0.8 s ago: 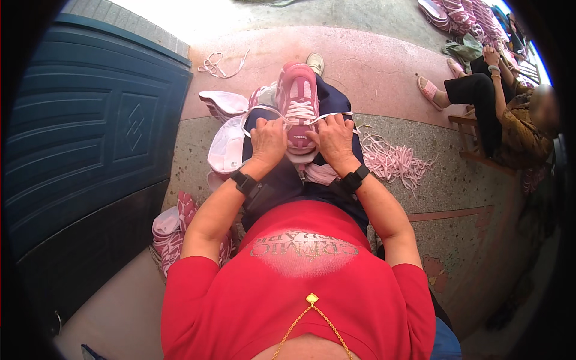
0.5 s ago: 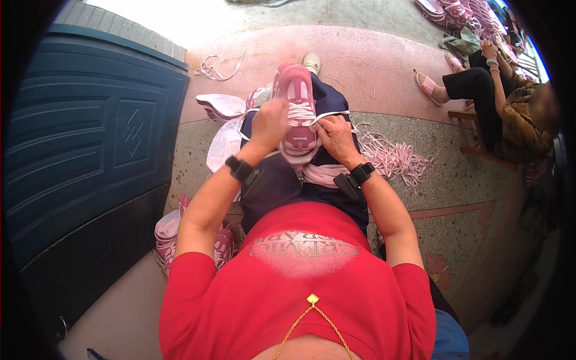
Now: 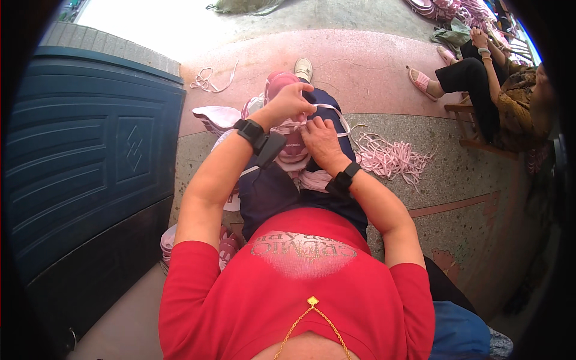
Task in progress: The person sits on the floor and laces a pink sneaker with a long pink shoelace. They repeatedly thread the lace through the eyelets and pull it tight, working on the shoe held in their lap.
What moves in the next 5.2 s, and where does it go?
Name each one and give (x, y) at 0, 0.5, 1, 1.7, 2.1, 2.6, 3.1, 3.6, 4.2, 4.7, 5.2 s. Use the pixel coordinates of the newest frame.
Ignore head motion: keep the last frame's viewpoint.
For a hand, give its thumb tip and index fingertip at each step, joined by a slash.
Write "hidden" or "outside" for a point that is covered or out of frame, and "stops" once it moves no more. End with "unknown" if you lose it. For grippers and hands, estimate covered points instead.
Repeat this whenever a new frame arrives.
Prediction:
pink shoelace: (322, 107) (354, 124) (292, 123) (326, 112) (325, 129) (320, 134) (292, 125) (283, 126) stops
left hand: (314, 111)/(312, 92) (294, 116)/(296, 107) (271, 131)/(273, 124) (291, 118)/(287, 116) (314, 129)/(308, 122) (311, 131)/(316, 128) (171, 86)/(172, 81) (257, 133)/(258, 136) (255, 132)/(260, 137) (260, 129)/(265, 131) (268, 129)/(265, 130)
right hand: (308, 137)/(304, 129) (486, 89)/(478, 73) (285, 141)/(286, 138) (494, 82)/(489, 110) (377, 63)/(368, 78) (431, 11)/(445, 76) (442, 74)/(440, 80) (303, 129)/(298, 124) (299, 131)/(298, 125) (305, 129)/(295, 123) (303, 124)/(296, 116)

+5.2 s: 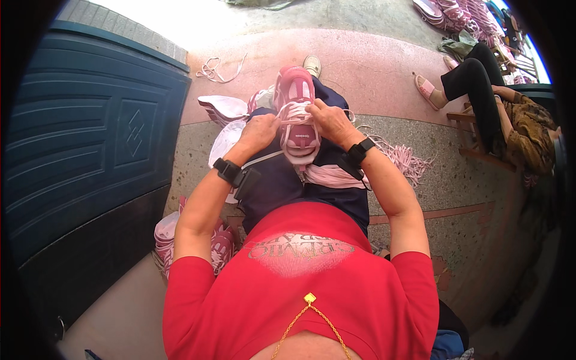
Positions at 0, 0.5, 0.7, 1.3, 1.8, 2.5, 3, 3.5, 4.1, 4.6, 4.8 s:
pink shoelace: (295, 115) (299, 115) (299, 115) (300, 120) (302, 118) (306, 115) (309, 110) (344, 118) (303, 117) (299, 114) (326, 108)
left hand: (281, 119)/(276, 120) (198, 86)/(208, 92) (142, 71)/(153, 73) (281, 130)/(281, 129) (286, 130)/(284, 129) (295, 127)/(292, 122) (302, 112)/(296, 110) (313, 116)/(315, 110) (273, 121)/(275, 121) (272, 119)/(270, 117) (313, 120)/(316, 109)
right hand: (316, 118)/(310, 110) (327, 131)/(324, 131) (326, 129)/(324, 129) (320, 133)/(319, 127) (320, 129)/(325, 127) (325, 126)/(328, 124) (321, 130)/(319, 123) (427, 101)/(429, 89) (297, 138)/(301, 135) (336, 98)/(341, 114) (407, 78)/(407, 100)

